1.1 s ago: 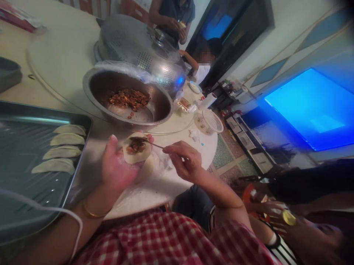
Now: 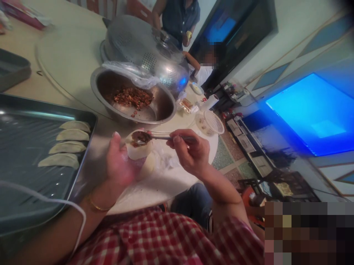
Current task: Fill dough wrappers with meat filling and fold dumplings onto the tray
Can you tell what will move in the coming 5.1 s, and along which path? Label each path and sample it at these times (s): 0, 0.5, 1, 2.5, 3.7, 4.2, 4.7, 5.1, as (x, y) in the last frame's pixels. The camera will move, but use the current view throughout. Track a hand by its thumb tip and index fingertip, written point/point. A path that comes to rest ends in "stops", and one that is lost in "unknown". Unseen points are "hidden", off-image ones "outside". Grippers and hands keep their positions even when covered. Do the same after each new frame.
metal spoon: (158, 138) (162, 136) (160, 138) (150, 87) (154, 84) stops
dough wrapper with meat filling: (139, 144) (137, 144) (137, 144) (133, 146) (172, 165) (169, 165) (157, 169) (160, 172)
left hand: (116, 135)/(142, 129) (116, 133)/(140, 127) (116, 133)/(140, 127) (119, 132)/(136, 130) (175, 151)/(174, 147) (164, 152)/(170, 148) (145, 154)/(161, 152) (146, 156)/(164, 154)
right hand: (173, 139)/(168, 139) (178, 147)/(169, 146) (181, 146)/(174, 145) (153, 76)/(156, 79) (214, 182)/(208, 178) (209, 186)/(204, 181) (178, 160)/(177, 155) (185, 160)/(180, 152)

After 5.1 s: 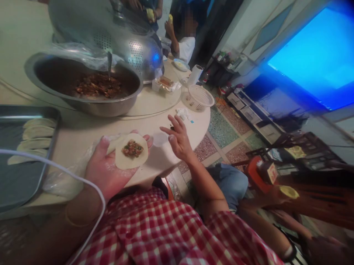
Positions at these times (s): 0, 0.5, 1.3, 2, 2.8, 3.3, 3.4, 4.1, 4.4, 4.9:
dough wrapper with meat filling: (132, 151) (128, 149) (131, 145) (127, 141) (131, 147) (117, 143) (118, 142) (124, 138) (125, 137) (129, 137)
left hand: (108, 137)/(134, 134) (101, 133)/(130, 132) (106, 129)/(134, 127) (99, 128)/(130, 123) (112, 132)/(137, 128) (104, 131)/(132, 125) (102, 132)/(132, 126) (93, 127)/(123, 119) (91, 125)/(121, 118) (98, 126)/(125, 119)
right hand: (161, 136)/(156, 130) (148, 156)/(143, 142) (153, 149)/(147, 135) (155, 146)/(155, 137) (123, 144)/(125, 135) (114, 158)/(115, 144) (112, 168)/(111, 148) (125, 179)/(122, 156) (155, 144)/(154, 135) (159, 139)/(157, 132)

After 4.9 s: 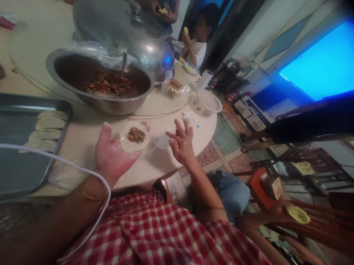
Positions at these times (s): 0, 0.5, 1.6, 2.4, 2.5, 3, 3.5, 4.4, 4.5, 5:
dough wrapper with meat filling: (135, 137) (130, 135) (132, 139) (140, 145) (140, 145) (141, 147) (142, 150) (143, 153) (144, 154) (147, 150)
left hand: (108, 123)/(133, 119) (102, 122)/(132, 117) (106, 122)/(133, 120) (120, 126)/(148, 129) (120, 127)/(148, 130) (129, 129)/(151, 131) (146, 145)/(147, 130) (148, 146)/(149, 147) (150, 149)/(151, 149) (149, 146)/(154, 141)
right hand: (164, 141)/(163, 134) (121, 176)/(120, 149) (162, 140)/(149, 145) (149, 155)/(143, 155) (146, 156)/(142, 155) (148, 159)/(142, 161) (142, 158)/(141, 155) (151, 153)/(146, 153) (151, 153)/(148, 151) (147, 151)/(149, 134)

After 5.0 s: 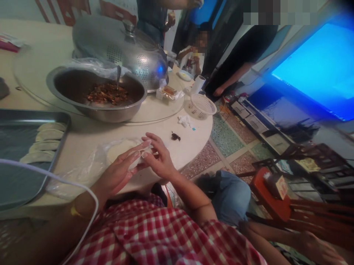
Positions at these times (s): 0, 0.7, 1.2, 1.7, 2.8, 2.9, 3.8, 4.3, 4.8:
dough wrapper with meat filling: (142, 155) (137, 158) (137, 157) (136, 156) (134, 157) (134, 158) (140, 153) (136, 155) (131, 159)
left hand: (142, 150)/(149, 146) (142, 156)/(145, 144) (143, 155)/(143, 146) (143, 153)/(141, 144) (141, 151)/(140, 146) (142, 151)/(142, 146) (140, 148)/(147, 143) (133, 143)/(140, 136) (122, 144)/(137, 142)
right hand: (141, 155)/(143, 139) (146, 157)/(145, 154) (143, 161)/(142, 160) (145, 159)/(141, 160) (145, 156)/(144, 157) (145, 155)/(144, 156) (147, 144)/(144, 134) (129, 164)/(137, 138) (129, 160)/(132, 152)

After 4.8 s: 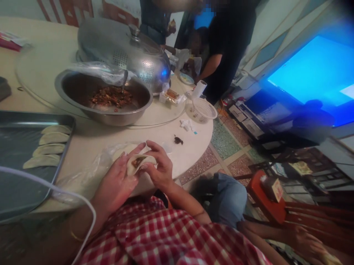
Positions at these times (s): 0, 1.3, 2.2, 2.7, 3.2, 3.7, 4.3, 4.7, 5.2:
dough wrapper with meat filling: (140, 163) (139, 164) (138, 165) (139, 168) (138, 167) (136, 166) (133, 174) (129, 175) (131, 169)
left hand: (131, 149)/(145, 146) (138, 160)/(135, 159) (136, 164)/(136, 165) (134, 163)/(134, 167) (133, 166)/(131, 165) (131, 166)/(130, 169) (130, 172)/(134, 173) (129, 171)/(131, 172) (130, 171)/(130, 168)
right hand: (138, 165)/(140, 157) (144, 161)/(141, 160) (141, 166)/(138, 166) (138, 169)/(140, 168) (148, 168)/(143, 164) (144, 165)/(140, 162) (138, 174)/(135, 170) (135, 180)/(133, 174) (139, 169)/(134, 165)

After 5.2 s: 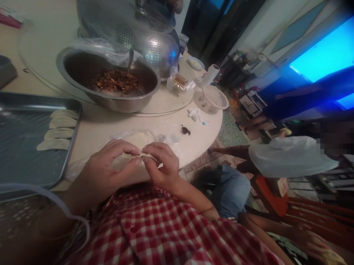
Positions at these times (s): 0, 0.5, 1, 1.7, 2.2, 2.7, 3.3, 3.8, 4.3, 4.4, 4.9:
dough wrapper with meat filling: (138, 157) (137, 156) (139, 149) (150, 148) (146, 150) (144, 150) (150, 151) (150, 151) (151, 150) (151, 151) (156, 153)
left hand: (136, 159)/(137, 156) (132, 155)/(132, 155) (146, 150)/(147, 140) (152, 151)/(148, 145) (150, 153)/(149, 149) (145, 150)/(146, 144) (152, 154)/(151, 148) (152, 153)/(151, 150) (150, 150)/(150, 146) (151, 151)/(151, 147) (156, 154)/(157, 150)
right hand: (146, 158)/(141, 154) (146, 158)/(139, 152) (143, 145)/(134, 130) (160, 147)/(156, 145) (151, 143)/(151, 147) (155, 147)/(145, 148) (161, 146)/(159, 150) (157, 148)/(152, 152) (157, 156)/(157, 148) (156, 156)/(156, 151) (163, 154)/(160, 154)

